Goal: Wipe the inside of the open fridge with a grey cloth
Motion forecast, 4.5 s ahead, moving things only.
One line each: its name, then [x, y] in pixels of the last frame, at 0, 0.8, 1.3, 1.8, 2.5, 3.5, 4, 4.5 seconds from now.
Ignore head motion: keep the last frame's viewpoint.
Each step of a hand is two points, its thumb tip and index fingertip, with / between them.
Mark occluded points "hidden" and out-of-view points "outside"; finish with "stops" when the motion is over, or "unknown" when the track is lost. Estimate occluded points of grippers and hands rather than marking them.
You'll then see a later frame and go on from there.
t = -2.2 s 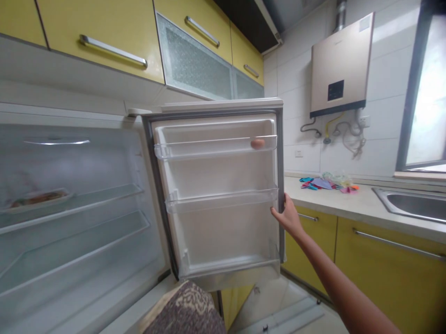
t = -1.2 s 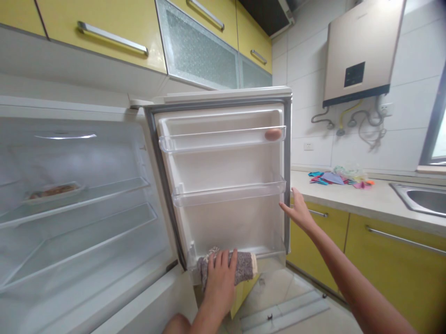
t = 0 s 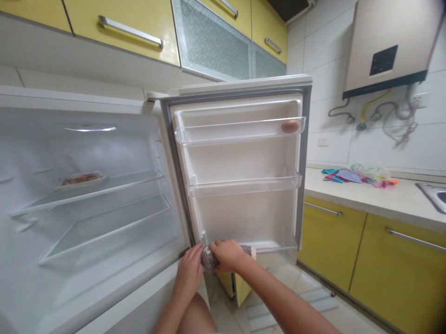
grey-brown patterned cloth: [222, 256] [267, 253] [224, 240] [240, 256] [245, 254] [246, 257] [272, 253] hidden
left hand: [198, 263]/[206, 248] [200, 259]/[205, 255] [201, 260]/[206, 256] [200, 261]/[205, 258] [200, 261]/[206, 256] [200, 262]/[206, 259] [199, 262]/[206, 257] [202, 260]/[208, 255]
right hand: [217, 270]/[213, 253] [272, 261]/[264, 250] [230, 242]/[220, 230] [252, 258]/[241, 259] [243, 257]/[236, 252] [245, 260]/[236, 257] [276, 259]/[265, 253] unknown

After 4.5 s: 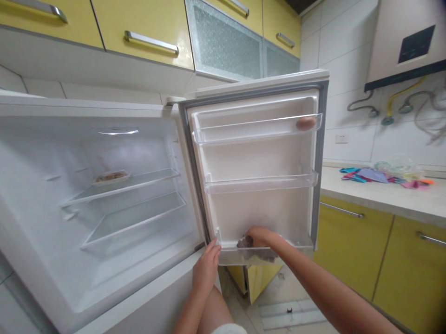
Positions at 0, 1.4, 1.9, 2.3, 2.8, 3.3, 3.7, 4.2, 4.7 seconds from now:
grey-brown patterned cloth: hidden [260, 208] [232, 206] [241, 228] [258, 204] [283, 227] [275, 206] [289, 236] [246, 248]

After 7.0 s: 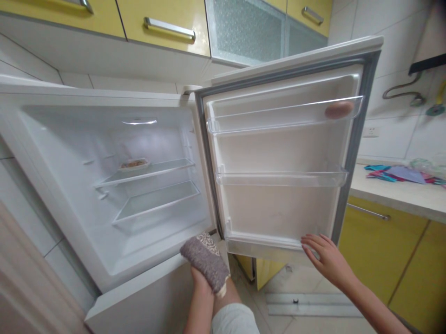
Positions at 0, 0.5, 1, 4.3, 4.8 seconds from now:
grey-brown patterned cloth: hidden [233, 245] hidden hidden [311, 278]
right hand: [302, 248]/[299, 244] [307, 255]/[301, 250] [306, 256]/[299, 250] [310, 265]/[299, 254] [326, 254]/[316, 246]

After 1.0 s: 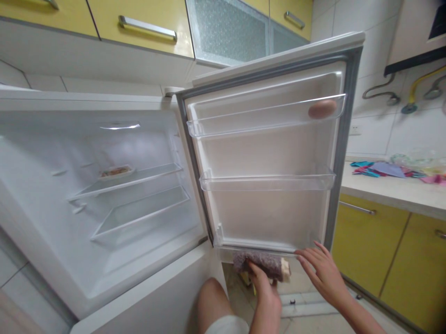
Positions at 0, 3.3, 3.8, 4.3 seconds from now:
right hand: [299, 261]/[293, 254] [302, 270]/[292, 258] [319, 258]/[308, 249] [303, 293]/[290, 288]

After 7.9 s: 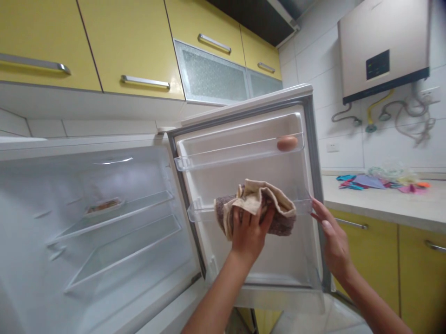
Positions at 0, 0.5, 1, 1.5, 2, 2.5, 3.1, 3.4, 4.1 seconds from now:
grey-brown patterned cloth: [256, 208] [301, 206] [208, 215] [216, 231] [207, 228] [260, 230] [307, 243] [256, 237] [217, 229]
left hand: [261, 223]/[273, 208] [302, 223]/[316, 209] [221, 232]/[215, 220] [207, 222]/[208, 220] [184, 217]/[202, 214] [239, 215]/[240, 214] [278, 222]/[290, 219] [231, 218]/[247, 220] [200, 222]/[213, 216]
right hand: [323, 222]/[312, 202] [334, 223]/[323, 202] [301, 201]/[293, 196] [300, 207]/[293, 200] [303, 212]/[295, 201] [317, 225]/[303, 206] [327, 221]/[306, 199] [324, 219]/[304, 203] [318, 214]/[301, 201]

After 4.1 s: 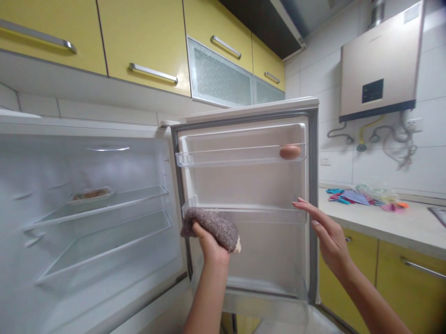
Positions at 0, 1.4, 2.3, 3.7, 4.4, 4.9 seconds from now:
grey-brown patterned cloth: [211, 228] [187, 213] [266, 209] [230, 184] [261, 189] [211, 185]
left hand: [195, 220]/[209, 215] [210, 219]/[195, 209] [272, 224]/[278, 203] [228, 184]/[237, 182] [258, 193]/[268, 193] [206, 189]/[218, 188]
right hand: [312, 221]/[297, 208] [309, 222]/[299, 203] [311, 207]/[301, 197] [299, 215]/[292, 205] [299, 218]/[292, 207] [297, 218]/[292, 207]

